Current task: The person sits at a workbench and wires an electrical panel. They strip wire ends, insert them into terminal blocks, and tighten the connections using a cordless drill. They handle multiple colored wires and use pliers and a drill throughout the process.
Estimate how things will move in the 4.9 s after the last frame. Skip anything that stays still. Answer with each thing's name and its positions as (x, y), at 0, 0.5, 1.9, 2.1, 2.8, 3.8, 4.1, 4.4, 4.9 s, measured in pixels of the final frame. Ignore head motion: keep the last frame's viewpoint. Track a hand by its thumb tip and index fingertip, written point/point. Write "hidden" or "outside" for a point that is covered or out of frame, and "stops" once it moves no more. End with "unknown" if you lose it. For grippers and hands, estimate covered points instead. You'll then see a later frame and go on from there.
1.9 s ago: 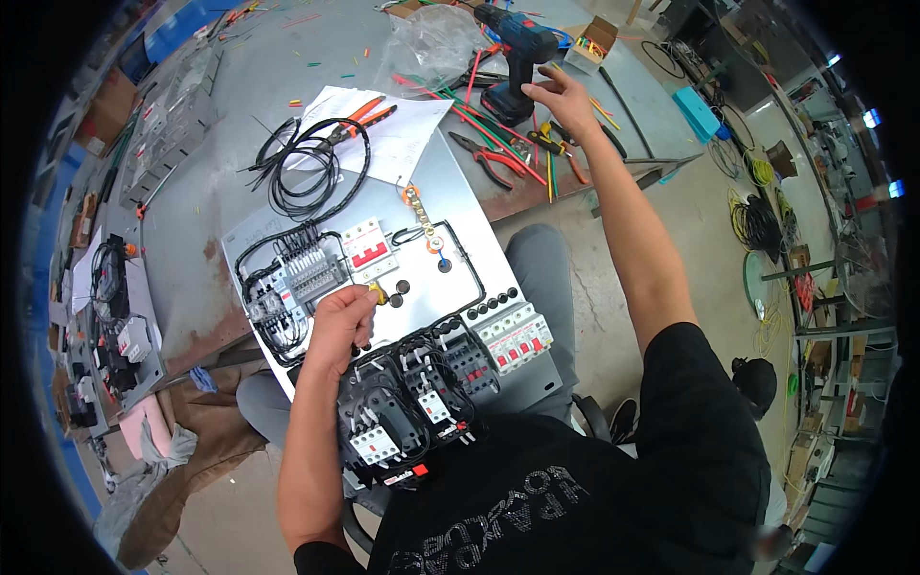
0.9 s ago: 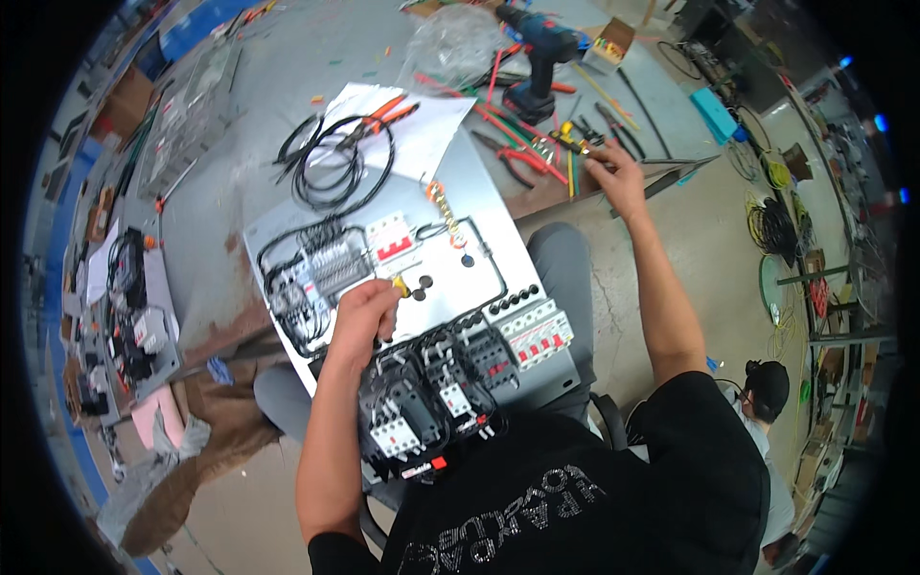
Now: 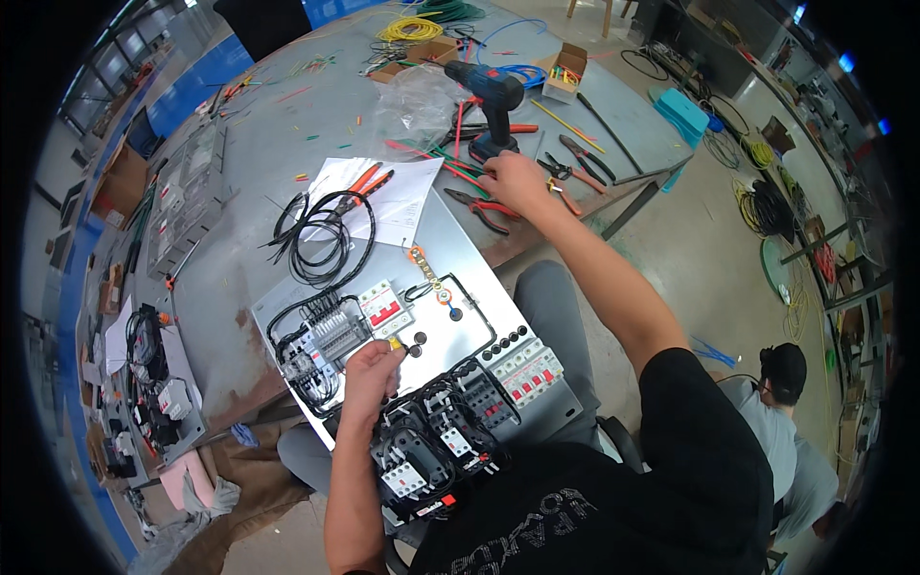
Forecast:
pair of green wires: (460, 164) (451, 168) (229, 570) (235, 523) (180, 497) (203, 470) (218, 476) (239, 493) (261, 485)
green insulating sleeve: hidden hidden (305, 258) (331, 271) (321, 285) (369, 323) (365, 341) (358, 338) (346, 333)
left hand: (401, 351)/(398, 355) (397, 350)/(403, 348) (272, 286)/(315, 301) (305, 301)/(340, 308) (298, 317)/(290, 314) (333, 336)/(329, 321) (342, 344)/(339, 329) (337, 349)/(339, 330) (336, 318)/(334, 319)
right hand: (484, 178)/(491, 175) (464, 130)/(472, 127) (338, 256)/(276, 190) (359, 273)/(334, 240) (342, 288)/(370, 265) (244, 241)/(257, 312) (250, 262)/(271, 359) (242, 276)/(285, 374) (242, 254)/(287, 347)

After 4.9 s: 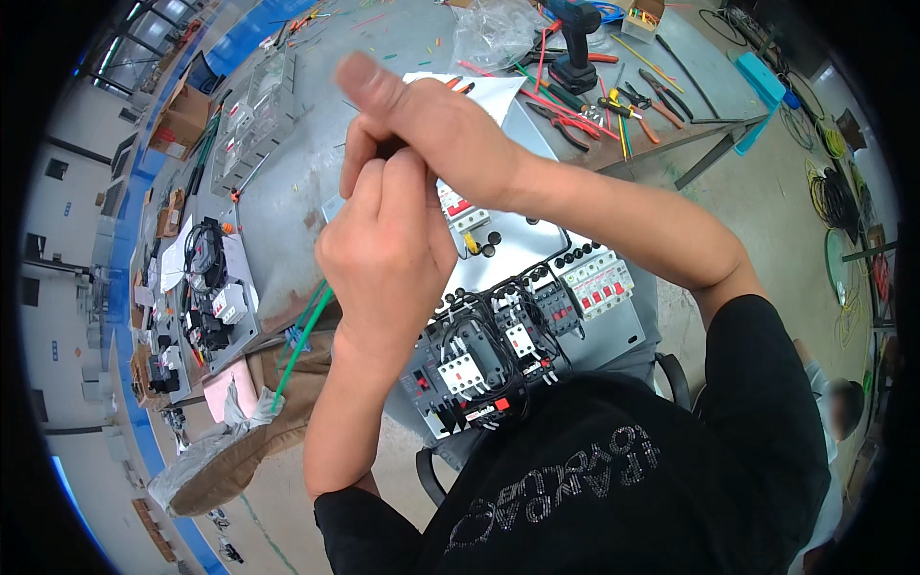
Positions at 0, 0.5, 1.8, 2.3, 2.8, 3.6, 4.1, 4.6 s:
pair of green wires: (313, 310) (319, 334) (313, 332) (321, 340) (327, 350) (315, 368) (321, 364) (326, 366)
green insulating sleeve: (433, 183) (421, 179) (457, 272) (458, 268) (465, 260) (481, 241) (458, 261) (456, 265)
left hand: (422, 172)/(422, 171) (396, 194)/(394, 152) (439, 287)/(438, 273) (443, 282)/(440, 281) (445, 276)/(445, 278) (428, 277)/(428, 277) (435, 282)/(435, 278) (441, 283)/(441, 277)
right hand: (354, 61)/(368, 197) (410, 131)/(433, 214) (465, 266)/(483, 296) (470, 278)/(489, 272) (476, 277)/(467, 256) (484, 251)/(465, 237) (467, 260)/(455, 261) (466, 265)/(481, 270)

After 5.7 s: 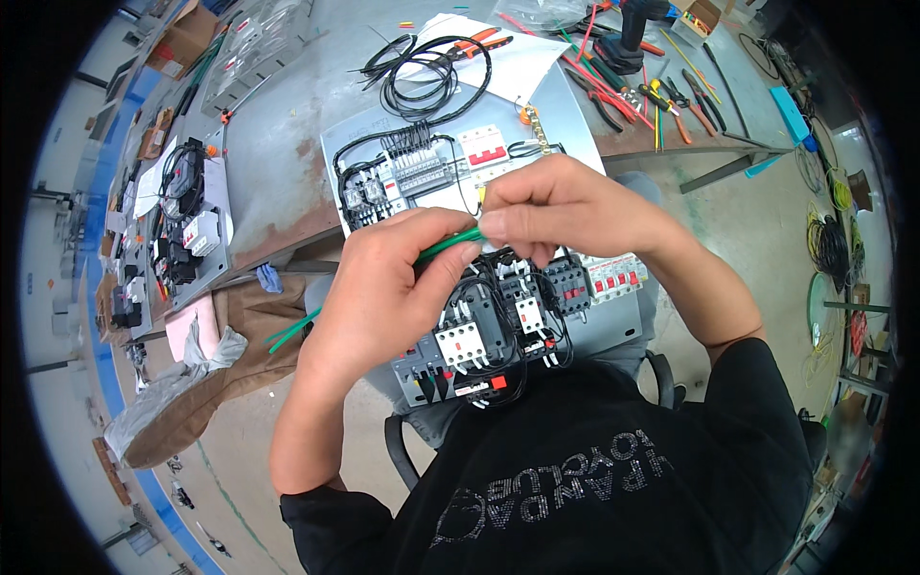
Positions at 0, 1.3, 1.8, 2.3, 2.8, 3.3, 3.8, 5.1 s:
pair of green wires: (309, 319) (302, 300) (308, 316) (300, 316) (311, 332) (398, 183) (384, 230) (305, 240)
green insulating sleeve: (482, 231) (513, 259) (482, 250) (468, 247) (467, 240) (453, 189) (434, 180) (336, 195)
left hand: (465, 247)/(466, 230) (435, 251)/(460, 208) (436, 239)/(447, 195) (411, 223)/(426, 179) (422, 216)/(429, 178) (406, 194)/(412, 155) (395, 245)/(394, 204) (300, 266)/(330, 216)
right hand: (486, 226)/(503, 249) (525, 232)/(484, 300) (508, 239)/(458, 289) (496, 253)/(479, 295) (485, 251)/(470, 295) (497, 180)/(487, 224) (536, 118)/(517, 198) (623, 93)/(630, 92)

